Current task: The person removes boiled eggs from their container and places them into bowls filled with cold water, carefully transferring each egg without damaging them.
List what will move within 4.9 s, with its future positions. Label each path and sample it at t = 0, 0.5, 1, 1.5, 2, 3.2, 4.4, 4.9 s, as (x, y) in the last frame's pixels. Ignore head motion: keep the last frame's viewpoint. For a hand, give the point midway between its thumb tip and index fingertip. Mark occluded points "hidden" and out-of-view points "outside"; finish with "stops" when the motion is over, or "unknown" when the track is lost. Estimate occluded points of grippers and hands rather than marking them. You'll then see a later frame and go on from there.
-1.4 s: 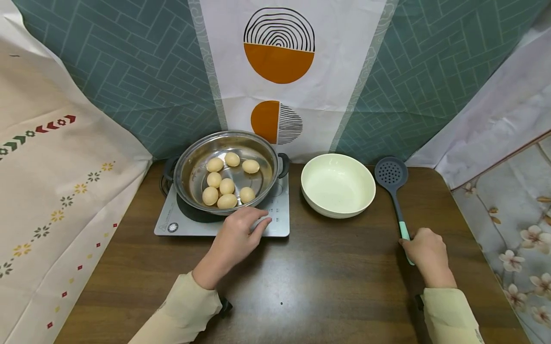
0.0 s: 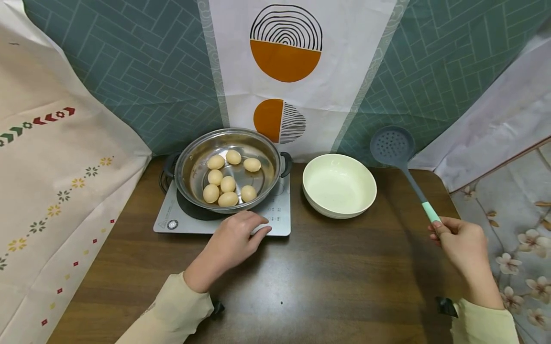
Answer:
gray slotted spoon with mint handle: (408, 175) (367, 153) (331, 134) (314, 127) (311, 127) (276, 140) (277, 150) (276, 156)
light brown boiled egg: (252, 164) (252, 164) (252, 164) (252, 164) (252, 164) (252, 164) (253, 169) (246, 176)
left hand: (266, 227) (226, 187) (174, 156) (156, 157) (165, 162) (165, 164) stops
right hand: (431, 220) (404, 191) (375, 169) (361, 153) (355, 148) (322, 150) (320, 154) (316, 161)

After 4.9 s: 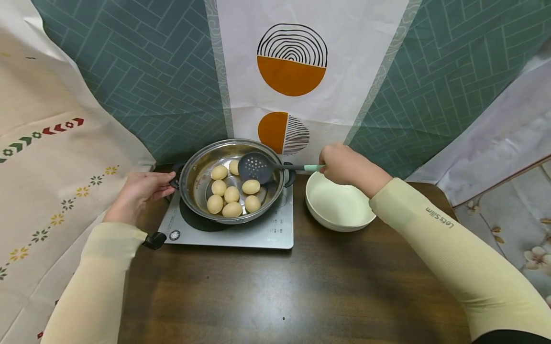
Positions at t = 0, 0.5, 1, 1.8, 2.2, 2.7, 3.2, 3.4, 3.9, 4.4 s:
gray slotted spoon with mint handle: (281, 167) (280, 168) (279, 173) (274, 185) (275, 183) (278, 178) (282, 171) (284, 171) (291, 168) (324, 161)
light brown boiled egg: (251, 186) (250, 186) (244, 192) (238, 198) (236, 190) (238, 181) (244, 172) (245, 173) (251, 168) (283, 155)
right hand: (320, 173) (319, 174) (320, 171) (315, 183) (314, 183) (319, 181) (328, 178) (329, 178) (337, 176) (373, 178)

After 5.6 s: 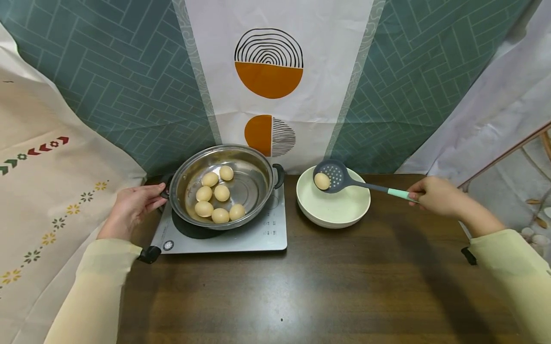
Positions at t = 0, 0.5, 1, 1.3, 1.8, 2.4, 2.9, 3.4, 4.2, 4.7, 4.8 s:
gray slotted spoon with mint handle: (362, 184) (359, 186) (357, 182) (356, 179) (356, 175) (358, 174) (342, 157) (290, 151) (265, 170) (259, 177) (258, 178)
light brown boiled egg: (322, 181) (324, 186) (324, 186) (315, 209) stops
right hand: (407, 199) (408, 198) (407, 194) (407, 191) (406, 188) (410, 188) (390, 170) (337, 165) (308, 178) (300, 183) (300, 184)

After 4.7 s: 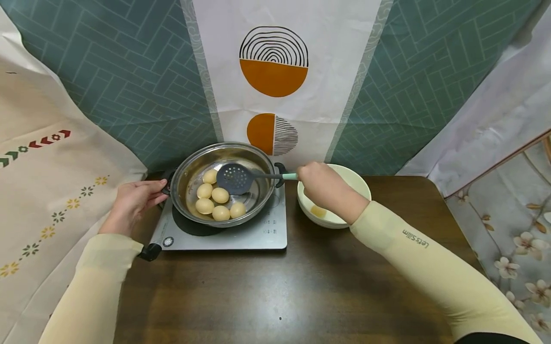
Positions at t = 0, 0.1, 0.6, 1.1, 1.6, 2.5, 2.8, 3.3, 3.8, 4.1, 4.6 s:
gray slotted spoon with mint handle: (262, 176) (261, 177) (259, 183) (254, 190) (257, 187) (275, 178) (280, 176) (295, 169) (321, 169) (339, 171) (360, 188)
light brown boiled egg: (220, 195) (219, 196) (217, 201) (217, 201) (231, 197) (246, 184) (251, 181) (265, 173) (290, 170) (308, 170) (331, 186)
right hand: (303, 182) (302, 183) (300, 187) (295, 191) (300, 191) (318, 186) (323, 185) (342, 181) (368, 188) (388, 192) (408, 208)

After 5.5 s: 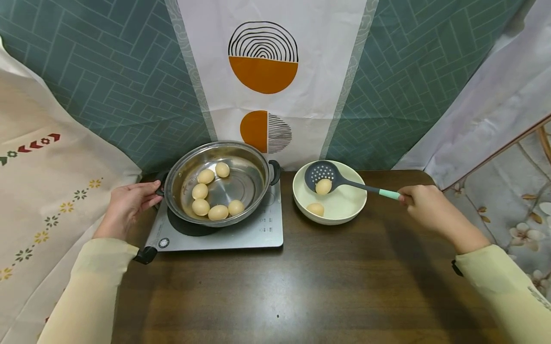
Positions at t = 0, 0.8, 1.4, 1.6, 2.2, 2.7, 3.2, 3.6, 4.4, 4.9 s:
gray slotted spoon with mint handle: (351, 183) (349, 182) (350, 179) (350, 178) (350, 176) (348, 175) (332, 154) (294, 149) (268, 162) (260, 152)
light brown boiled egg: (324, 186) (320, 186) (319, 199) stops
right hand: (397, 199) (397, 198) (397, 195) (397, 193) (397, 192) (396, 190) (381, 171) (347, 161) (317, 162) (296, 158)

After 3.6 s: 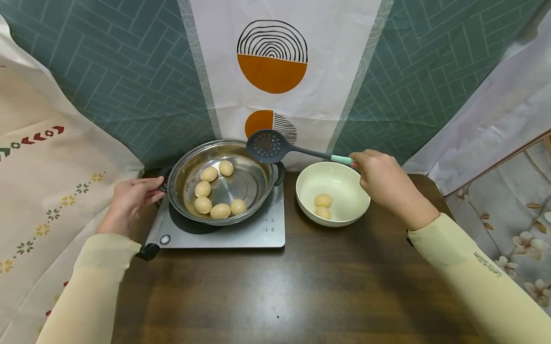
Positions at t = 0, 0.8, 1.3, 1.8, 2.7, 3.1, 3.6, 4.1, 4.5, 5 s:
gray slotted spoon with mint handle: (300, 150) (274, 162) (267, 152) (260, 164) (250, 177) (245, 191) (247, 186) (255, 178) (259, 177) (266, 173)
light brown boiled egg: (226, 168) (226, 168) (226, 168) (218, 176) (217, 193) (214, 202) (213, 192) (223, 182) (228, 182) (233, 176)
right hand: (354, 164) (324, 164) (303, 159) (295, 168) (287, 186) (283, 196) (287, 192) (296, 188) (300, 188) (310, 186)

